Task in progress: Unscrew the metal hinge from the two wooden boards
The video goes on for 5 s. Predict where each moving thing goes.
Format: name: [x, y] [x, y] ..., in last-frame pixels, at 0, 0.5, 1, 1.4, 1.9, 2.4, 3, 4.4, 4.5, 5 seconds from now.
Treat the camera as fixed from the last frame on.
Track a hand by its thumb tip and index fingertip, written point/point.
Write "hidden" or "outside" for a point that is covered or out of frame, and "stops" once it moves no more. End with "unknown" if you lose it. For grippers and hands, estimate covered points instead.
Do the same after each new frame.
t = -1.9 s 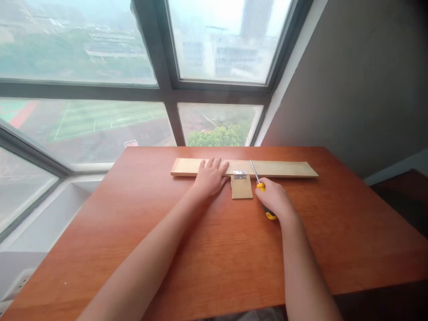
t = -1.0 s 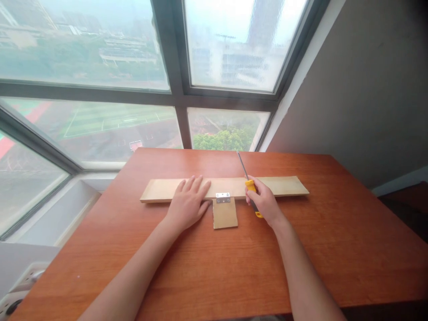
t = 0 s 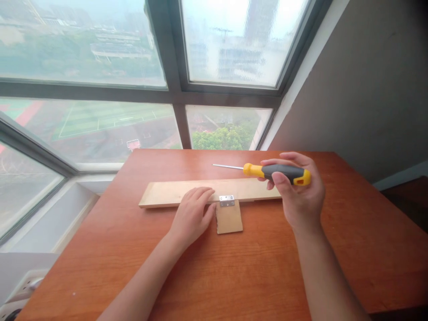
yellow and black screwdriver: [267, 172] [274, 191] [269, 196] [267, 192] [260, 187] [253, 182] [249, 175] stops
left hand: [213, 204]/[216, 193] [211, 207]/[217, 197] [212, 206]/[217, 199] [214, 209]/[213, 215] [218, 212]/[220, 217] [224, 218]/[217, 221] [226, 218]/[220, 219] [229, 214]/[227, 213] stops
right hand: [273, 175]/[284, 159] [275, 190]/[286, 178] [266, 199]/[278, 175] [276, 198]/[289, 173] [265, 189]/[267, 169] [250, 172]/[255, 173] [256, 179]/[243, 166] [247, 165]/[249, 165] [254, 170]/[245, 163] [253, 175]/[243, 167]

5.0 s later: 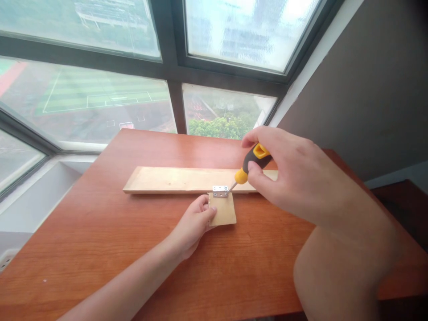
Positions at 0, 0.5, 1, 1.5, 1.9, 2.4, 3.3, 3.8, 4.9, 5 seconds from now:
yellow and black screwdriver: [248, 166] [250, 169] [239, 167] [238, 168] [238, 168] [236, 171] [229, 170] [232, 166] [230, 163] [234, 161]
right hand: [255, 164]/[244, 154] [259, 160]/[251, 155] [247, 162]/[239, 163] [241, 160]/[237, 162] [236, 160]/[236, 164] [245, 158]/[233, 154] [237, 173]/[223, 155] [229, 162]/[230, 152] [230, 161]/[229, 150] [229, 154]/[236, 154]

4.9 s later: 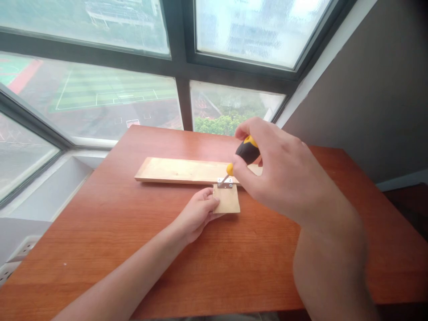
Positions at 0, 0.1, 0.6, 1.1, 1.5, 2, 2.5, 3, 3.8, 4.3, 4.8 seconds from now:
yellow and black screwdriver: [239, 158] [242, 156] [240, 158] [237, 156] [236, 156] [240, 157] [241, 156] [242, 156] [258, 156] [254, 161] [255, 161]
left hand: [227, 199]/[226, 194] [225, 199]/[225, 193] [227, 199]/[226, 193] [227, 200]/[228, 192] [229, 200]/[227, 193] [222, 198]/[219, 200] stops
right hand: [239, 155]/[238, 145] [238, 149]/[244, 149] [244, 149]/[239, 145] [241, 155]/[233, 140] [242, 158]/[230, 141] [248, 153]/[237, 144] [235, 153]/[240, 144] [240, 146]/[241, 146] [262, 146]/[260, 147] [254, 152]/[255, 157] [254, 150]/[256, 158]

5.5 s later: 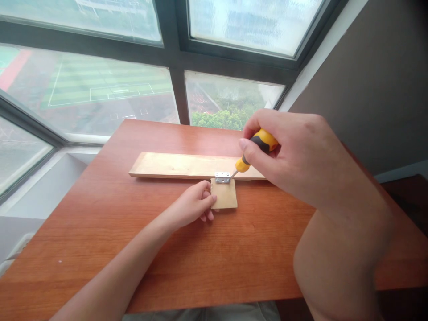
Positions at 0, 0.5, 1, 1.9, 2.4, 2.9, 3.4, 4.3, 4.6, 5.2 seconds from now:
left hand: [220, 198]/[216, 196] [219, 197]/[216, 196] [219, 197]/[217, 196] [211, 186]/[213, 190] [210, 183]/[216, 184] stops
right hand: [247, 141]/[251, 149] [252, 142]/[251, 147] [256, 147]/[242, 137] [258, 140]/[247, 131] [252, 140]/[245, 132] [255, 141]/[243, 132] [250, 134]/[251, 139] [259, 140]/[246, 132] [259, 133]/[248, 134] [251, 139]/[241, 128]

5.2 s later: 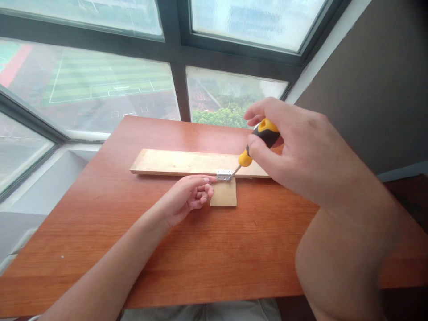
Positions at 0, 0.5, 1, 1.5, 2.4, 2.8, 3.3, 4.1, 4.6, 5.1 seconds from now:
yellow and black screwdriver: [254, 146] [257, 147] [255, 147] [255, 146] [258, 145] [259, 145] [259, 141] [256, 134] [247, 134] [242, 137]
left hand: [212, 182]/[218, 181] [211, 181]/[218, 179] [212, 183]/[217, 180] [212, 182]/[217, 181] [220, 192]/[215, 187] [221, 194]/[216, 191] stops
right hand: [255, 135]/[244, 123] [256, 130]/[249, 126] [258, 143]/[240, 120] [254, 141]/[243, 116] [260, 128]/[249, 121] [263, 127]/[253, 122] [261, 128]/[257, 114] [272, 134]/[249, 99] [263, 131]/[239, 100] [251, 131]/[233, 112]

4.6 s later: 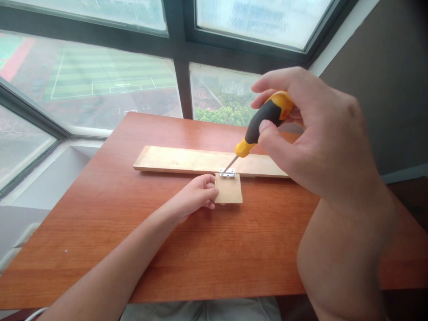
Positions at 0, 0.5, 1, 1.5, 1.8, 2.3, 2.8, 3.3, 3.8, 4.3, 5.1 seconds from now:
yellow and black screwdriver: [255, 130] [250, 133] [250, 137] [252, 141] [250, 136] [249, 135] [249, 136] [247, 136] [249, 138] [250, 136] [249, 134]
left hand: [222, 194]/[222, 188] [223, 194]/[222, 188] [223, 195]/[223, 187] [223, 196]/[226, 185] [231, 190]/[229, 183] stops
right hand: [272, 127]/[248, 95] [259, 127]/[242, 107] [248, 127]/[250, 122] [255, 125]/[249, 124] [259, 132]/[249, 106] [254, 130]/[241, 115] [252, 129]/[249, 115] [248, 125]/[247, 112] [255, 126]/[247, 115] [256, 134]/[246, 112] [257, 130]/[244, 106]

